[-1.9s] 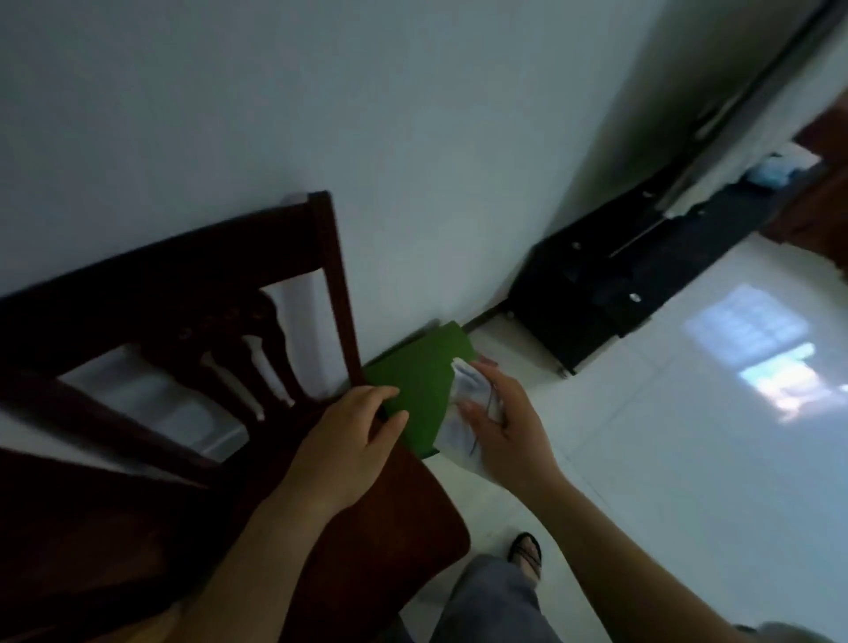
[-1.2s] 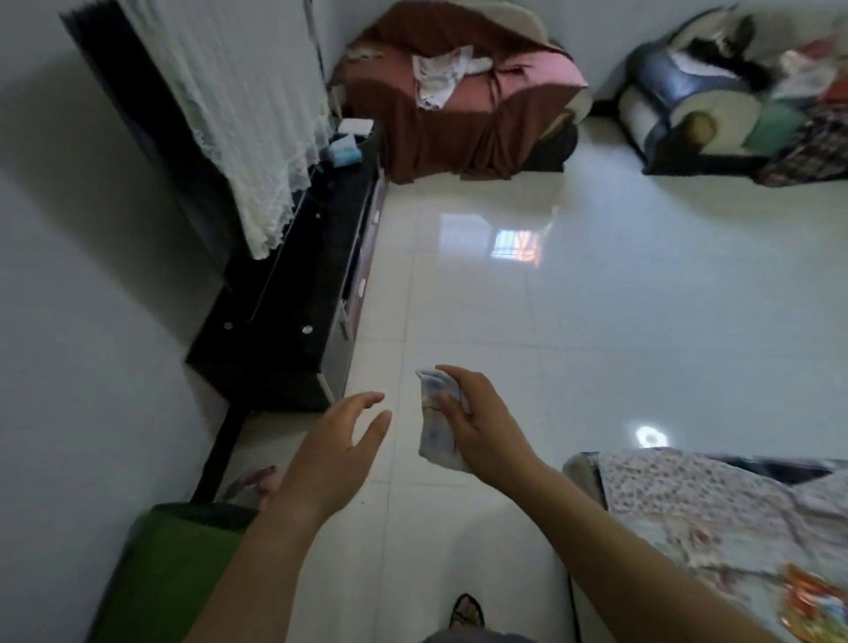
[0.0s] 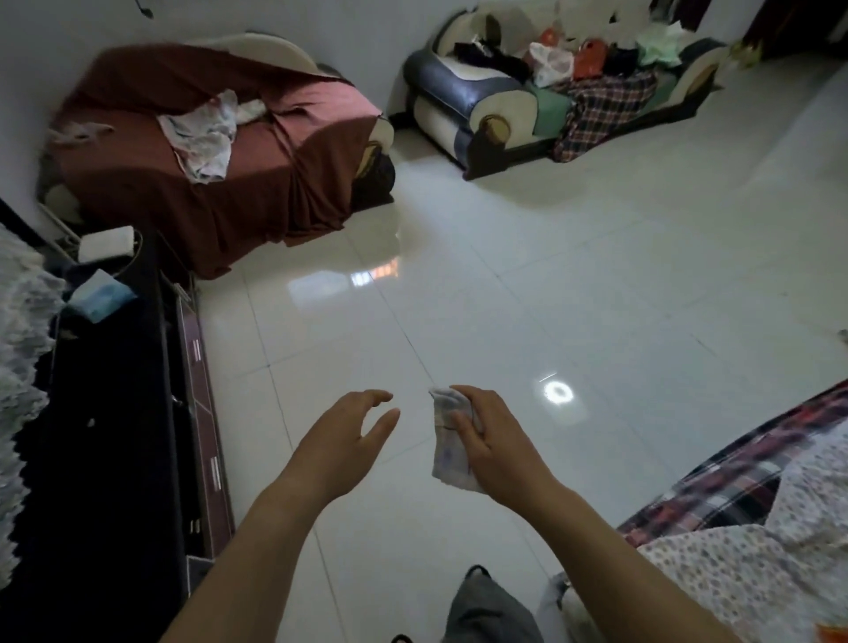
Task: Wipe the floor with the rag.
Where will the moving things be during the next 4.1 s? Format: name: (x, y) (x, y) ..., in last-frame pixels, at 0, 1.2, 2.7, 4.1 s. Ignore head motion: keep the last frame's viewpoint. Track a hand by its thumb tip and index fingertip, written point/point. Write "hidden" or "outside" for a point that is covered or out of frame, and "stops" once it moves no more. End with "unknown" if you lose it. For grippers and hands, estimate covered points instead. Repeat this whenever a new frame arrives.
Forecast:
pale lavender rag: (453, 439) (318, 162) (403, 205) (403, 268)
left hand: (395, 406)/(391, 385) (289, 144)/(291, 147) (383, 185)/(387, 184) (393, 260)/(395, 253)
right hand: (451, 408)/(440, 393) (317, 146)/(317, 147) (407, 200)/(410, 200) (404, 266)/(409, 266)

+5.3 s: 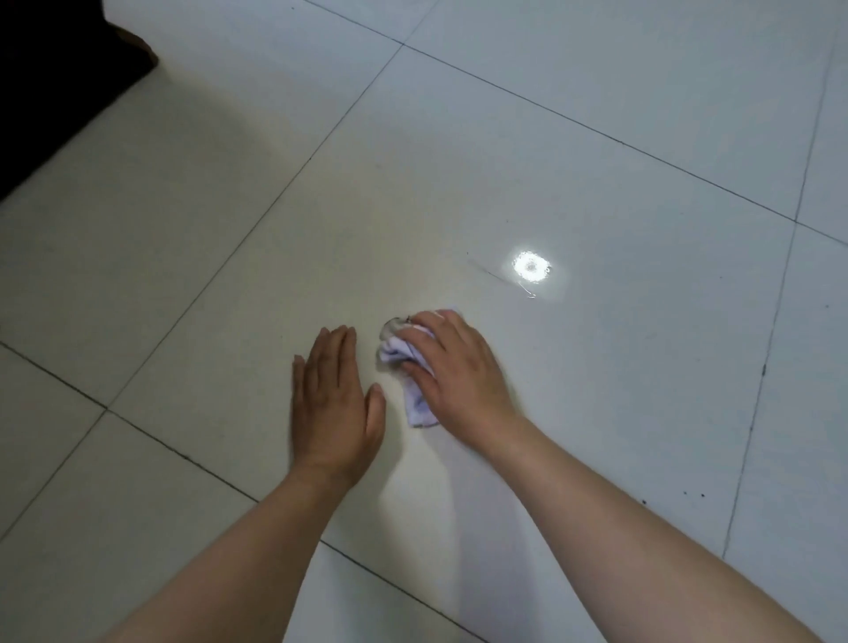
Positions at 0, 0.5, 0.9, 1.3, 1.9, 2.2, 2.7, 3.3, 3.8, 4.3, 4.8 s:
pale lavender rag: (412, 362) (434, 372) (542, 386) (541, 383) (537, 331) (548, 338) (606, 392) (507, 381) (581, 413) (684, 379) (696, 329)
left hand: (371, 385)/(343, 335) (375, 379)/(350, 328) (508, 333)/(501, 281) (448, 318)/(427, 267) (495, 347)/(480, 297) (494, 347)/(478, 298) (503, 345)/(484, 293) (386, 438)/(355, 380) (436, 408)/(416, 354) (625, 349)/(611, 301) (641, 331)/(618, 281)
right hand: (409, 361)/(405, 332) (436, 368)/(434, 341) (549, 380)/(551, 356) (546, 374)/(547, 350) (539, 322)/(547, 298) (548, 335)/(550, 308) (600, 388)/(595, 356) (505, 374)/(510, 347) (580, 415)/(572, 381) (690, 373)/(680, 350) (696, 322)/(692, 297)

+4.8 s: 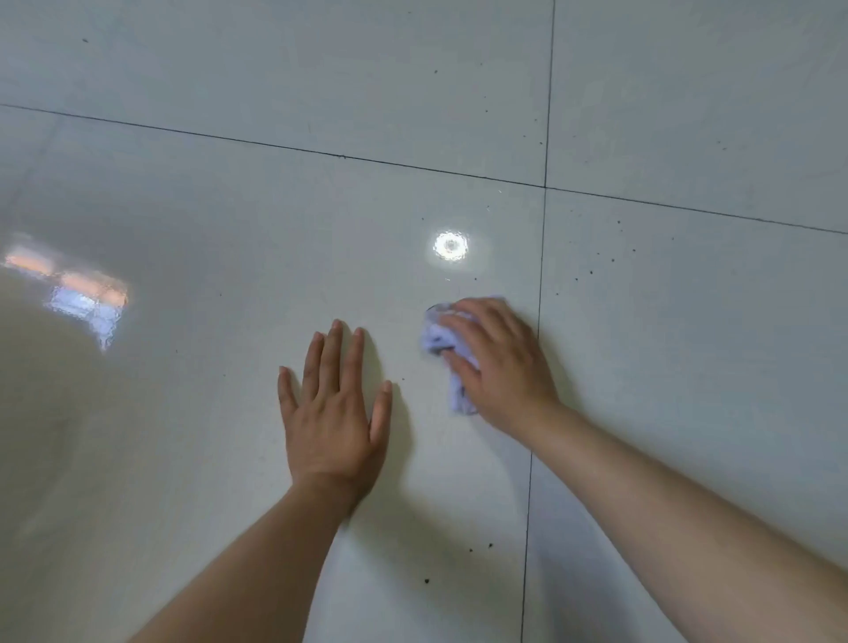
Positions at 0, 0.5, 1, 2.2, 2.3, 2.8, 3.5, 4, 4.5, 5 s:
pale lavender rag: (453, 351) (456, 326) (472, 308) (551, 222) (579, 240) (578, 241) (615, 200) (604, 229) (587, 342) (656, 453)
left hand: (381, 382)/(354, 327) (382, 370)/(353, 325) (420, 240)/(406, 197) (427, 240)/(410, 203) (430, 238)/(412, 203) (538, 213)/(538, 177) (545, 207)/(529, 170) (544, 213)/(530, 175) (571, 239)/(565, 209) (613, 428)/(590, 367)
right hand: (448, 345)/(442, 316) (459, 326)/(458, 299) (472, 303)/(475, 277) (555, 223)/(553, 200) (580, 233)/(576, 212) (584, 235)/(583, 213) (617, 193)/(615, 175) (607, 226)/(610, 209) (588, 359)/(591, 330) (659, 459)/(660, 423)

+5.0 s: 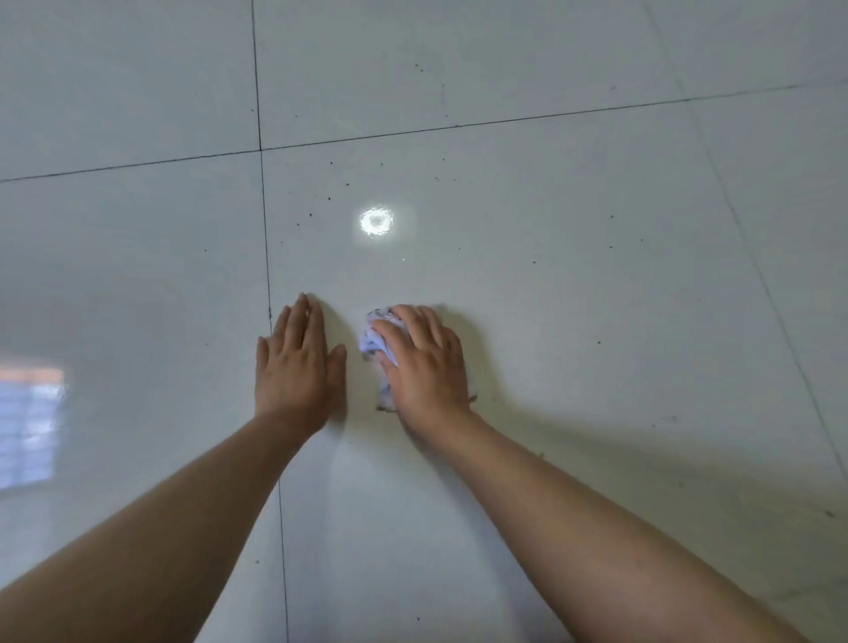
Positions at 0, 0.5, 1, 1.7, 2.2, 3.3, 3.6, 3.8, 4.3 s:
pale lavender rag: (380, 350) (445, 314) (431, 302) (439, 277) (419, 301) (545, 304) (537, 242) (514, 271) (503, 246)
left hand: (336, 340)/(310, 296) (367, 331)/(347, 285) (370, 328)/(345, 278) (383, 311)/(349, 260) (384, 314)/(351, 262) (497, 317)/(474, 259) (500, 322)/(476, 261) stops
right hand: (385, 354)/(378, 325) (447, 315)/(441, 287) (434, 302)/(423, 275) (439, 275)/(431, 251) (418, 294)/(409, 278) (549, 299)/(547, 272) (539, 244)/(546, 223) (516, 266)/(510, 244) (502, 245)/(494, 227)

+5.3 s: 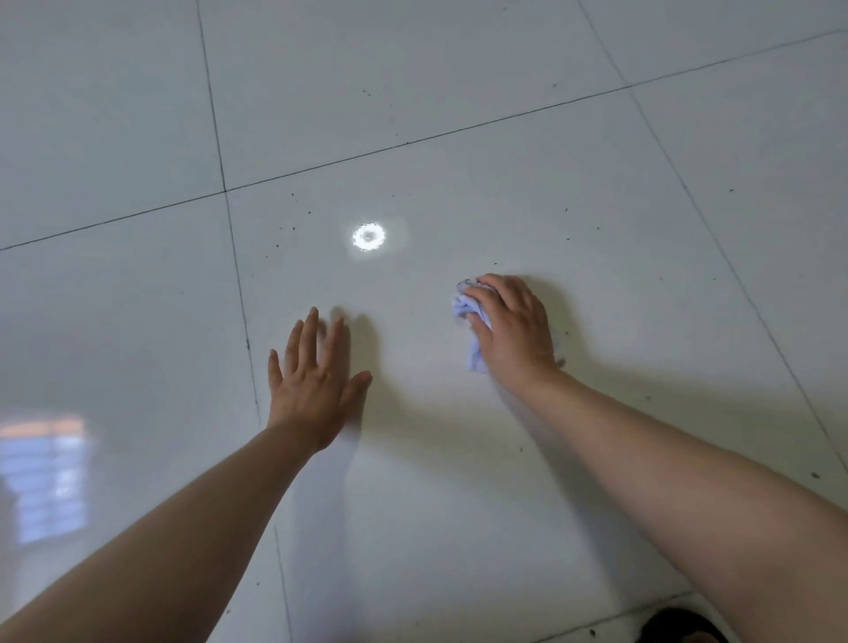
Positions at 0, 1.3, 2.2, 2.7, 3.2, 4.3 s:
pale lavender rag: (473, 318) (349, 255) (338, 333) (372, 335) (411, 347) hidden
left hand: (364, 369)/(332, 314) (244, 347)/(217, 312) (246, 346)/(219, 313) (294, 410)/(277, 358) (300, 380)/(281, 323) unknown
right hand: (473, 314)/(468, 296) (349, 255)/(352, 237) (337, 339)/(328, 311) (366, 343)/(366, 316) (403, 344)/(399, 314) unknown

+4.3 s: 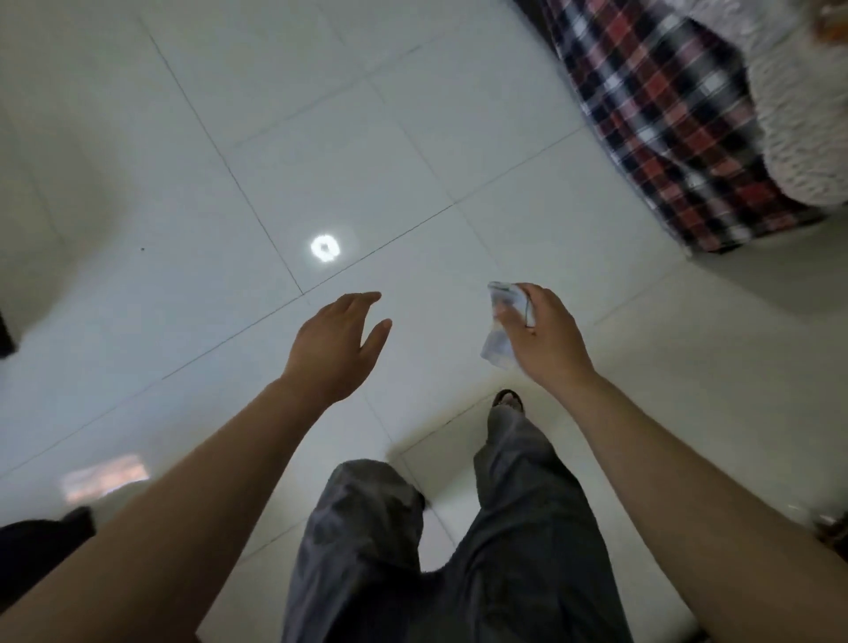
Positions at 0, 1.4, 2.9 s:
pale lavender rag: (506, 322) outside outside
left hand: (386, 319)/(375, 290) outside outside
right hand: (499, 298)/(496, 283) outside outside

